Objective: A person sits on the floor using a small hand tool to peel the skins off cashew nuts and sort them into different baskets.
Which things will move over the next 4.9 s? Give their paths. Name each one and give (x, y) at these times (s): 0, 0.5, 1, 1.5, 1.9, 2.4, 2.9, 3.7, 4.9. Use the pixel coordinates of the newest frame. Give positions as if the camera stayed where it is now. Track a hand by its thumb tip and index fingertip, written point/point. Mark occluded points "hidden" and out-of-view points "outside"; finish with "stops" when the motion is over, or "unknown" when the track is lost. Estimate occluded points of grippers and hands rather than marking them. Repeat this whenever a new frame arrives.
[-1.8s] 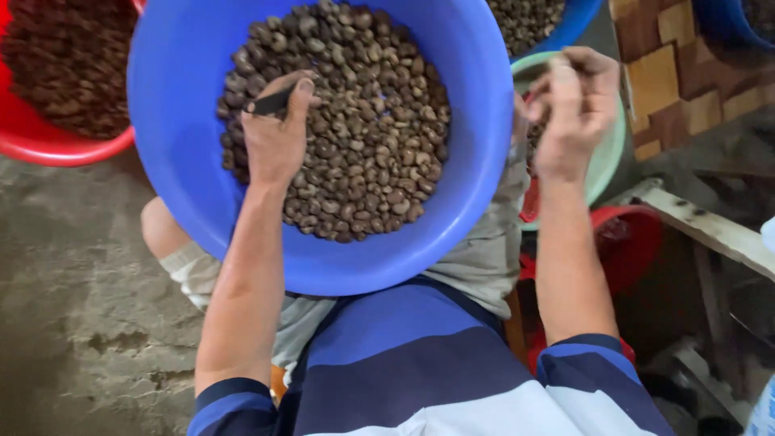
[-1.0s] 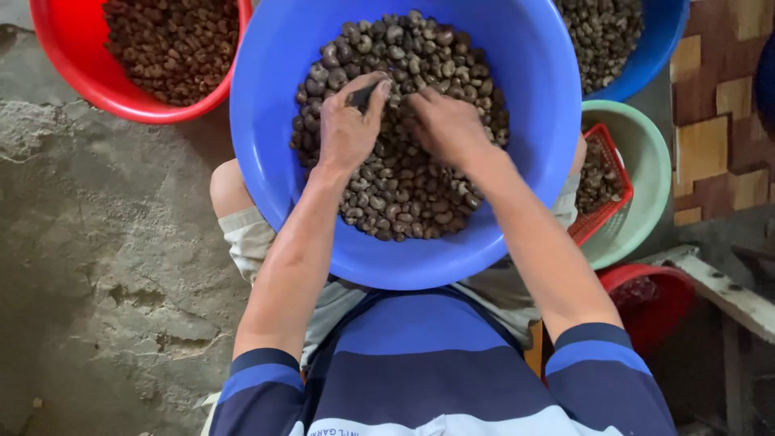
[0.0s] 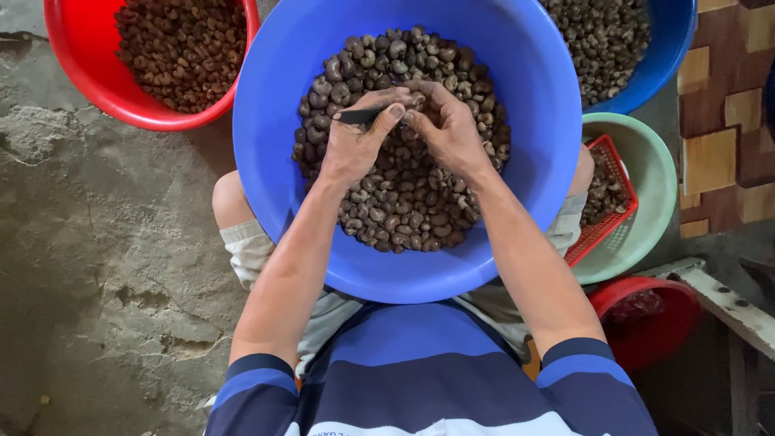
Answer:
small black peeling knife: (362, 116) (358, 112) (352, 113) (345, 115) (354, 118) (358, 123) (354, 124) (355, 111) (353, 106)
cashew nut: (414, 102) (409, 107) (404, 108) (405, 105) (403, 104) (402, 114) (403, 111) (462, 80) hidden
left hand: (398, 109)/(402, 98) (399, 108)/(405, 99) (393, 107)/(397, 96) (389, 109)/(396, 96) (391, 109)/(395, 100) (392, 111)/(398, 102) (386, 111)/(397, 101) (378, 102)/(381, 99) (376, 101)/(377, 99)
right hand: (404, 117)/(406, 90) (412, 122)/(409, 85) (406, 127)/(403, 93) (408, 122)/(407, 91) (410, 113)/(401, 93) (405, 120)/(398, 98) (409, 119)/(405, 134) (457, 85)/(452, 75) (462, 118)/(457, 91)

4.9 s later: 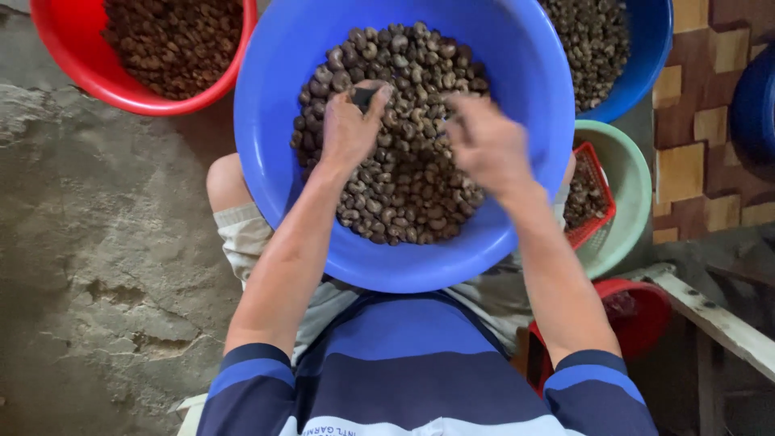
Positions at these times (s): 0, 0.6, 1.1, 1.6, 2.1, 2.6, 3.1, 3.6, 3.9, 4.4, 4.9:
cashew nut: hidden (414, 101) (411, 100) (409, 105) (412, 106) (408, 104) (407, 101) (415, 101) (418, 102) (422, 102) (434, 97)
left hand: (387, 93)/(388, 92) (398, 93)/(405, 90) (396, 93)/(404, 87) (400, 101)/(405, 96) (402, 102)/(407, 95) (393, 95)/(403, 88) (395, 95)/(405, 89) (404, 99)/(411, 90) (404, 99)/(411, 91) (405, 103)/(416, 93) (398, 99)/(405, 90)
right hand: (470, 117)/(468, 91) (412, 117)/(410, 108) (412, 109)/(409, 95) (408, 112)/(416, 101) (411, 111)/(417, 100) (407, 112)/(416, 105) (408, 113)/(413, 111) (412, 110)/(414, 90) (416, 114)/(419, 95) (421, 110)/(434, 94) (434, 110)/(446, 94)

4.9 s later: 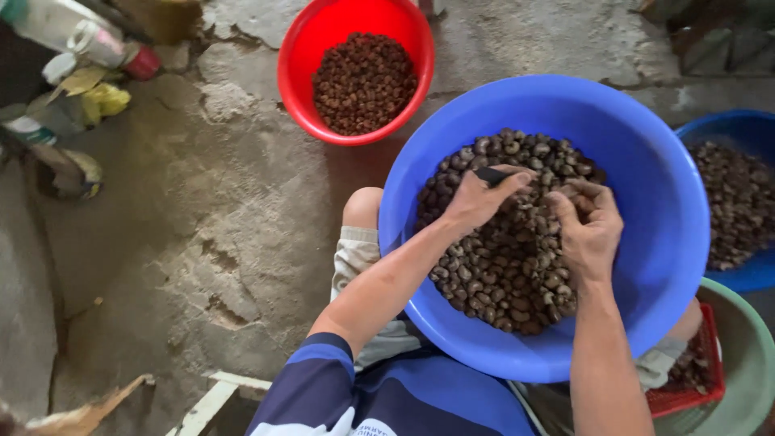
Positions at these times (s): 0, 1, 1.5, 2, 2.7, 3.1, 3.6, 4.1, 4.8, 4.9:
left hand: (524, 183)/(532, 177) (515, 178)/(515, 173) (525, 176)/(526, 165) (537, 173)/(542, 169) (532, 178)/(541, 174) (534, 180)/(536, 176) (529, 177)/(536, 172) (531, 178)/(539, 173) (535, 180)/(544, 174) (537, 181)/(544, 174)
right hand: (555, 202)/(570, 192) (748, 281)/(769, 271) (504, 213)/(505, 195) (549, 180)/(543, 178) (539, 190)/(550, 175) (537, 191)/(545, 175) (534, 192)/(541, 179) (532, 194)/(541, 181) (550, 188)/(537, 183) (551, 190)/(544, 179)

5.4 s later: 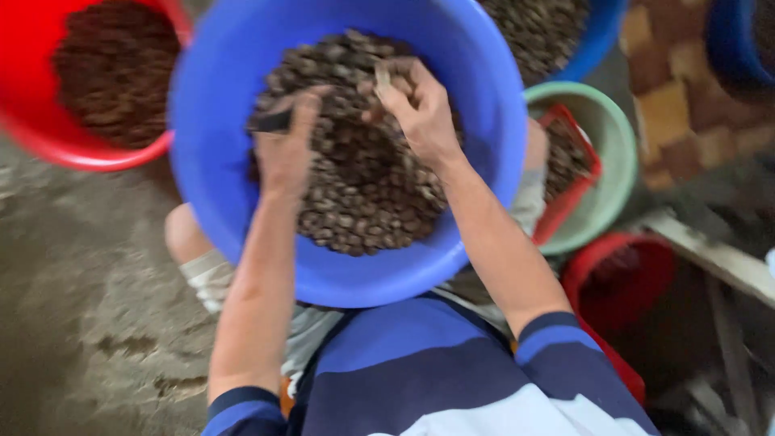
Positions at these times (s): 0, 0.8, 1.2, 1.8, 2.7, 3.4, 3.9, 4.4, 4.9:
small black peeling knife: (274, 121) (274, 106) (272, 106) (287, 105) (283, 109) (281, 111) stops
cashew nut: hidden hidden hidden (337, 100) (339, 101) (345, 93) (350, 87) (346, 100) (345, 97)
left hand: (312, 102)/(323, 99) (298, 88)/(309, 82) (300, 92)/(307, 85) (315, 92)/(325, 86) (322, 98)/(328, 87) (325, 101)/(331, 88) (327, 105)/(333, 90) (333, 105)/(338, 92) (328, 102)/(334, 87)
right hand: (385, 93)/(387, 83) (566, 100)/(568, 81) (340, 164)/(331, 137) (344, 106)/(343, 104) (341, 115)/(340, 83) (348, 109)/(346, 81) (355, 100)/(345, 79) (347, 116)/(345, 81) (348, 107)/(343, 85)

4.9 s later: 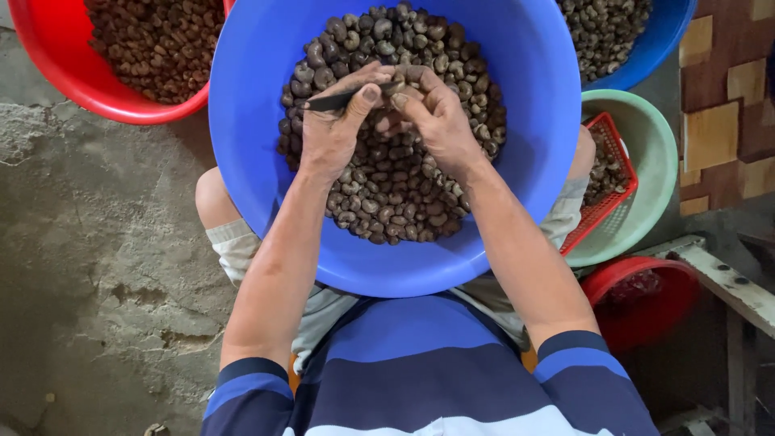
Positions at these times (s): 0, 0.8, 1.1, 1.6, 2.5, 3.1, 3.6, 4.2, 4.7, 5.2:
small black peeling knife: (332, 103) (329, 104) (318, 98) (320, 91) (324, 89) (329, 101) (351, 105) (338, 107) (342, 108) (354, 107)
cashew nut: (394, 88) (395, 82) (422, 71) hidden hidden hidden hidden hidden hidden hidden
left hand: (377, 92)/(383, 78) (373, 96)/(380, 81) (362, 82)/(370, 72) (351, 79)/(354, 70) (356, 74)/(358, 68) (353, 89)/(358, 84) (376, 92)/(385, 84) (369, 94)/(379, 84) (372, 95)/(381, 82) (371, 99)/(383, 88)
right hand: (396, 99)/(392, 75) (398, 96)/(381, 75) (425, 89)/(414, 68) (612, 170)/(617, 158) (390, 138)/(370, 120) (407, 147)/(405, 128) (399, 104)/(400, 92) (395, 106)/(399, 87) (389, 110)/(395, 81) (396, 114)/(406, 66)

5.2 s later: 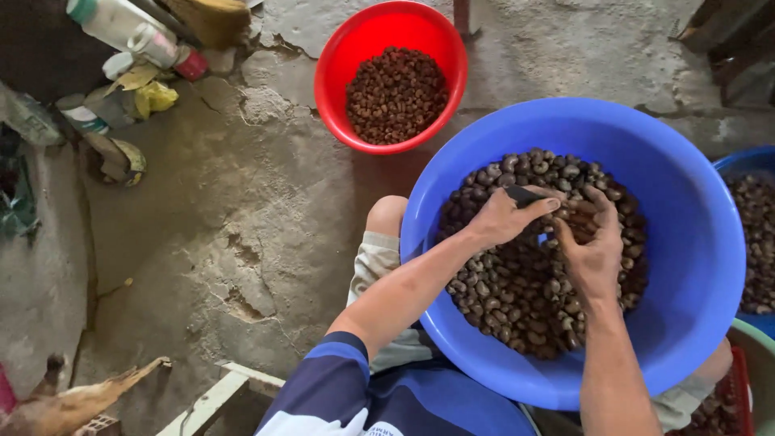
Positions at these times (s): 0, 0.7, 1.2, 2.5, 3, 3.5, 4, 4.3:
left hand: (548, 198)/(556, 196) (543, 195)/(551, 193) (548, 194)/(555, 191) (551, 198)/(559, 194) (548, 195)/(557, 191) (549, 197)/(558, 195) (536, 201)/(539, 194) (539, 203)/(540, 197)
right hand: (560, 219)/(589, 192) (557, 217)/(573, 194) (560, 216)/(565, 201) (569, 211)/(562, 194) (567, 211)/(561, 196) (566, 213)/(563, 199) (770, 321)/outside (722, 387)/(741, 396)

